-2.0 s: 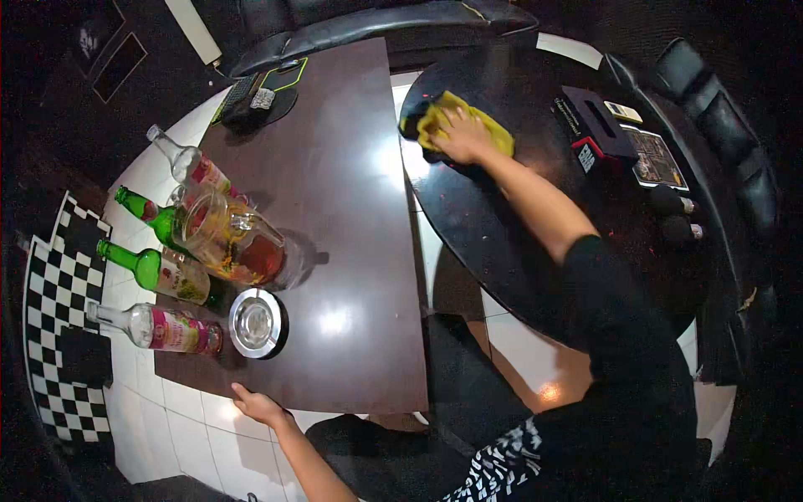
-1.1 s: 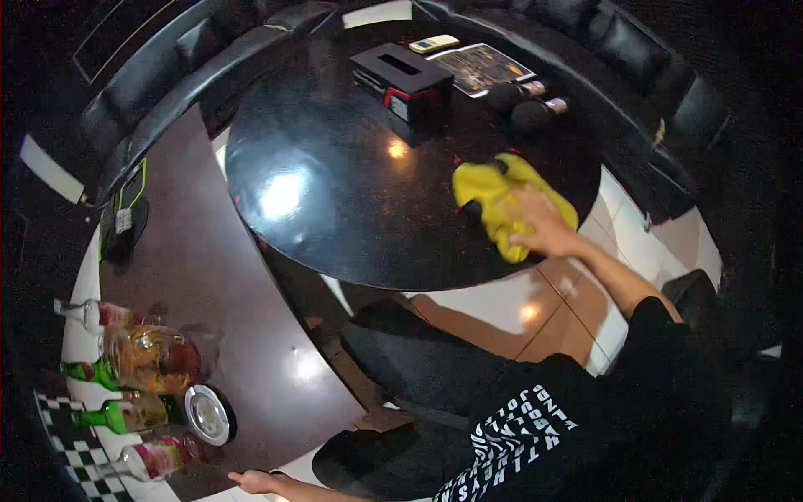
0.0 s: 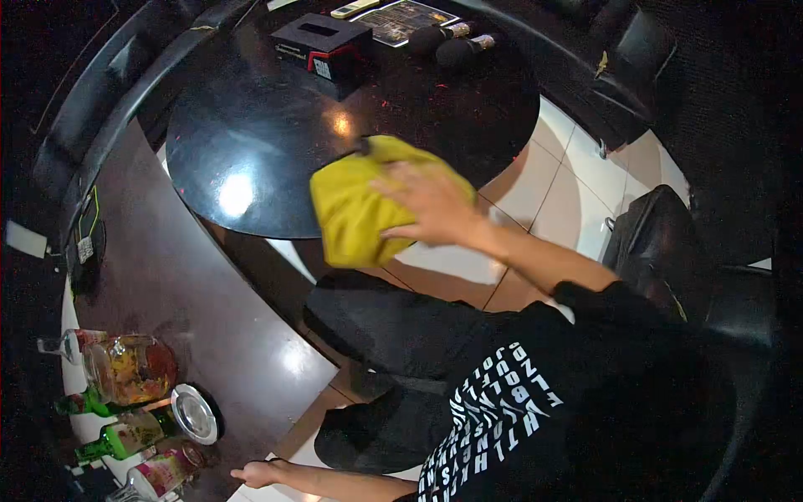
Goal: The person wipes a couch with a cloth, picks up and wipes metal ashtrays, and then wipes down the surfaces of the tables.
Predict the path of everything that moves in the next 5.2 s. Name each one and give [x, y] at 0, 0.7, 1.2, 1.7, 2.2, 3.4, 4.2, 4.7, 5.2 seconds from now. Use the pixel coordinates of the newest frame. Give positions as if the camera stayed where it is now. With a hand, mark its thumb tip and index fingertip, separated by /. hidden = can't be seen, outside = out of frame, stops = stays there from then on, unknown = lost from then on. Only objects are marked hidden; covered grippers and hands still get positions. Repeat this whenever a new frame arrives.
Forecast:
yellow and gray cleaning cloth: [380, 201] [470, 152] [274, 155] [308, 156] [329, 189] [193, 198] [255, 320] [248, 311] [287, 358]
right hand: [392, 232]/[377, 182] [449, 186]/[471, 147] [256, 187]/[249, 157] [316, 186]/[292, 171] [353, 219]/[309, 205] [190, 216]/[183, 199] [237, 296]/[239, 265] [245, 310]/[245, 272] [278, 348]/[256, 306]

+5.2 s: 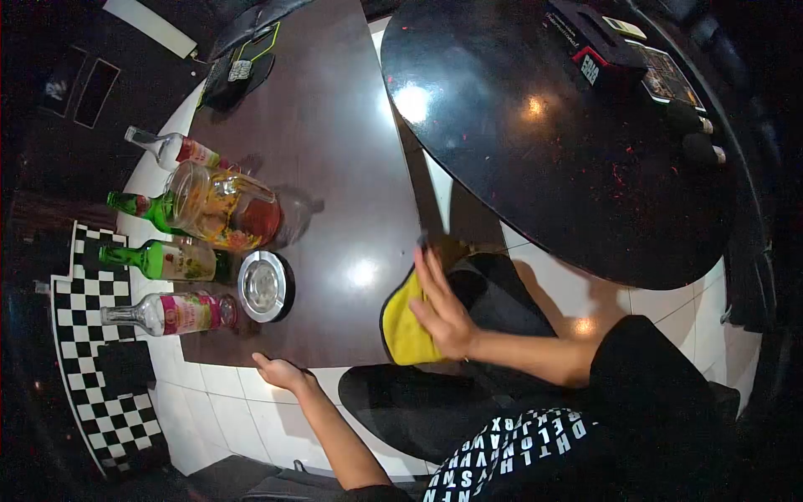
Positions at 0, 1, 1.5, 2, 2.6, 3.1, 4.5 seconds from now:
yellow and gray cleaning cloth: [414, 316] [451, 413] [332, 372] [249, 359] [226, 352] [371, 372] [299, 371]
left hand: [254, 355]/[261, 348] [259, 363]/[268, 352] [402, 371]/[388, 366] [403, 372]/[393, 368] [401, 346]/[395, 342] [389, 363]/[375, 357] [439, 392]/[425, 377]
right hand: [412, 302]/[419, 248] [495, 416]/[466, 395] [369, 397]/[325, 387] [271, 378]/[250, 386] [240, 357]/[214, 367] [413, 382]/[353, 390] [318, 391]/[290, 395]

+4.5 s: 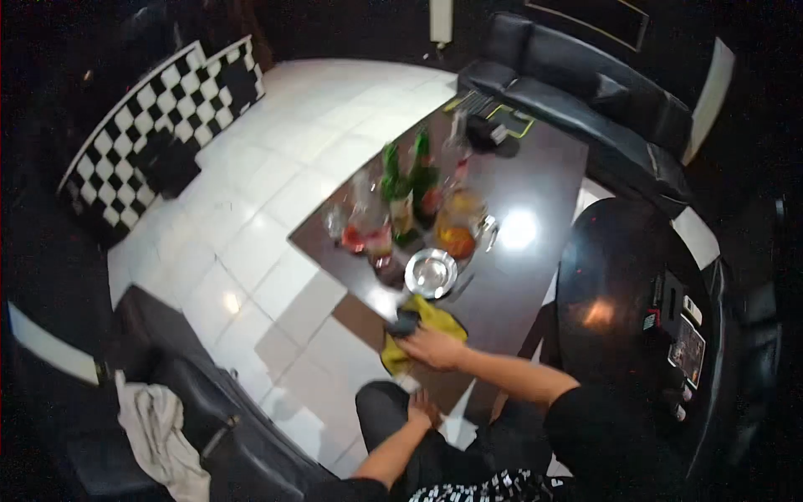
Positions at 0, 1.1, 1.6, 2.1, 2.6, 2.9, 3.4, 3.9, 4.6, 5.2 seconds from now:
yellow and gray cleaning cloth: [420, 334] outside outside hidden hidden hidden hidden hidden hidden [765, 323]

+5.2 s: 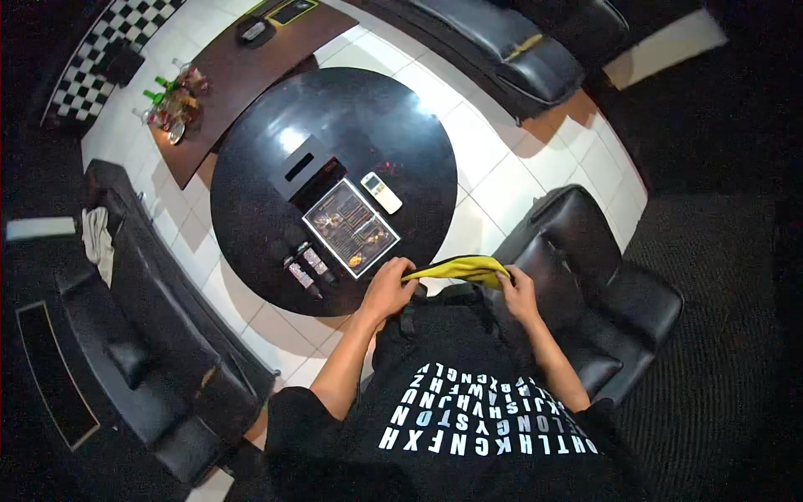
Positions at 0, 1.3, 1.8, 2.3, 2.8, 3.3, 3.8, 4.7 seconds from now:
yellow and gray cleaning cloth: [459, 270] [423, 145] [415, 145] [409, 160] [432, 189] [385, 132] [398, 135] [362, 102]
left hand: [416, 280]/[411, 271] [478, 268]/[470, 275] [453, 169]/[435, 177] [429, 162]/[416, 181] [452, 195]/[439, 204] [400, 133]/[383, 137] [417, 139]/[401, 147] [377, 105]/[359, 109]
right hand: [498, 273]/[499, 270] [505, 142]/[506, 139] [441, 134]/[424, 128] [405, 156]/[388, 142] [437, 190]/[421, 191] [384, 127]/[373, 115] [396, 138]/[380, 138] [359, 103]/[347, 92]

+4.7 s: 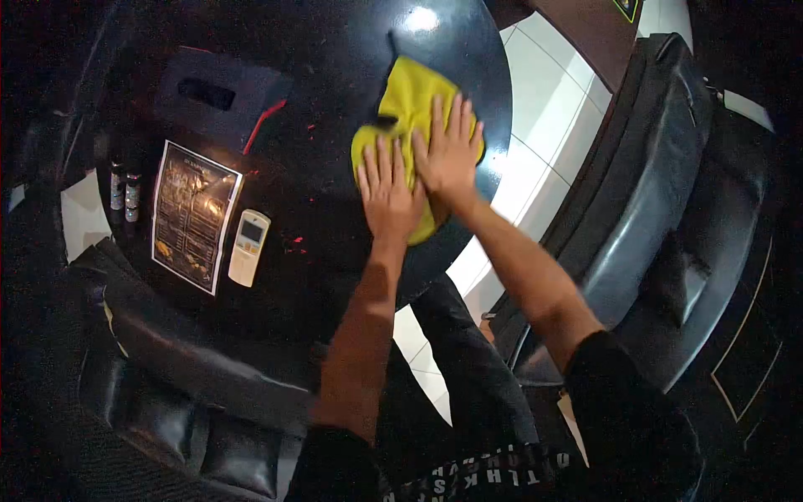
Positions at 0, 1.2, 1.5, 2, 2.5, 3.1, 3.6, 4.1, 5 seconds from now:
yellow and gray cleaning cloth: [417, 144] [338, 224] [298, 311] [222, 332] [299, 322] [286, 327] [309, 302] [322, 212] [347, 182]
left hand: [420, 177]/[396, 141] [354, 265]/[323, 239] [311, 333]/[295, 318] [235, 342]/[220, 329] [315, 337]/[303, 321] [308, 349]/[281, 331] [312, 339]/[305, 334] [314, 325]/[289, 340] [325, 317]/[306, 327]
right hand: [417, 133]/[441, 97] [345, 204]/[360, 167] [305, 303]/[305, 277] [227, 329]/[208, 314] [312, 313]/[297, 292] [288, 326]/[289, 297] [308, 272]/[302, 246] [304, 195]/[312, 160] [307, 172]/[332, 128]

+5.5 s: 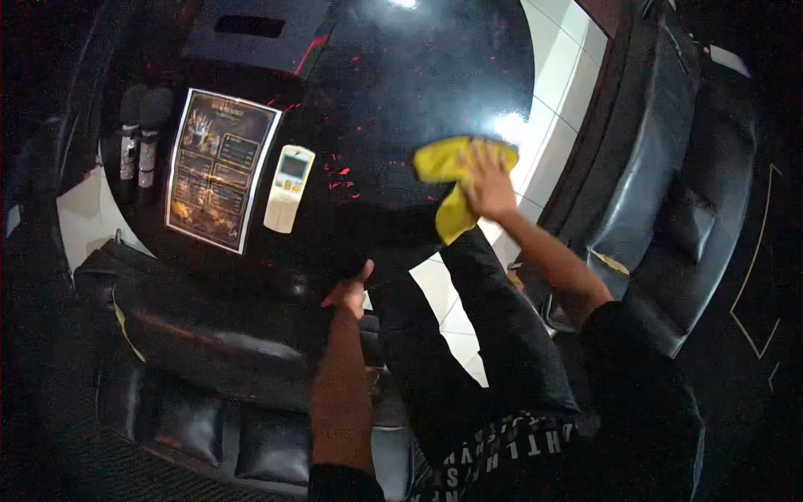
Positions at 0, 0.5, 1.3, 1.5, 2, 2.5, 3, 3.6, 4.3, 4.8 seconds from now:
yellow and gray cleaning cloth: [464, 178] [495, 107] [415, 189] [394, 160] [345, 277] [358, 243] [434, 147] [476, 89] [458, 66] outside
left hand: [359, 295]/[348, 271] [335, 281]/[325, 293] [293, 236]/[258, 223] [289, 242]/[254, 232] [381, 359]/[374, 359] [395, 365]/[392, 356] [434, 337]/[417, 333] [490, 303]/[468, 304] [496, 318]/[493, 316] [542, 230]/[526, 239]
right hand: [461, 182]/[459, 151] [491, 88]/[506, 63] [403, 162]/[407, 130] [366, 147]/[374, 113] [345, 299]/[323, 286] [343, 252]/[335, 224] [432, 113]/[435, 83] [479, 101]/[474, 64] [432, 40]/[441, 11] outside

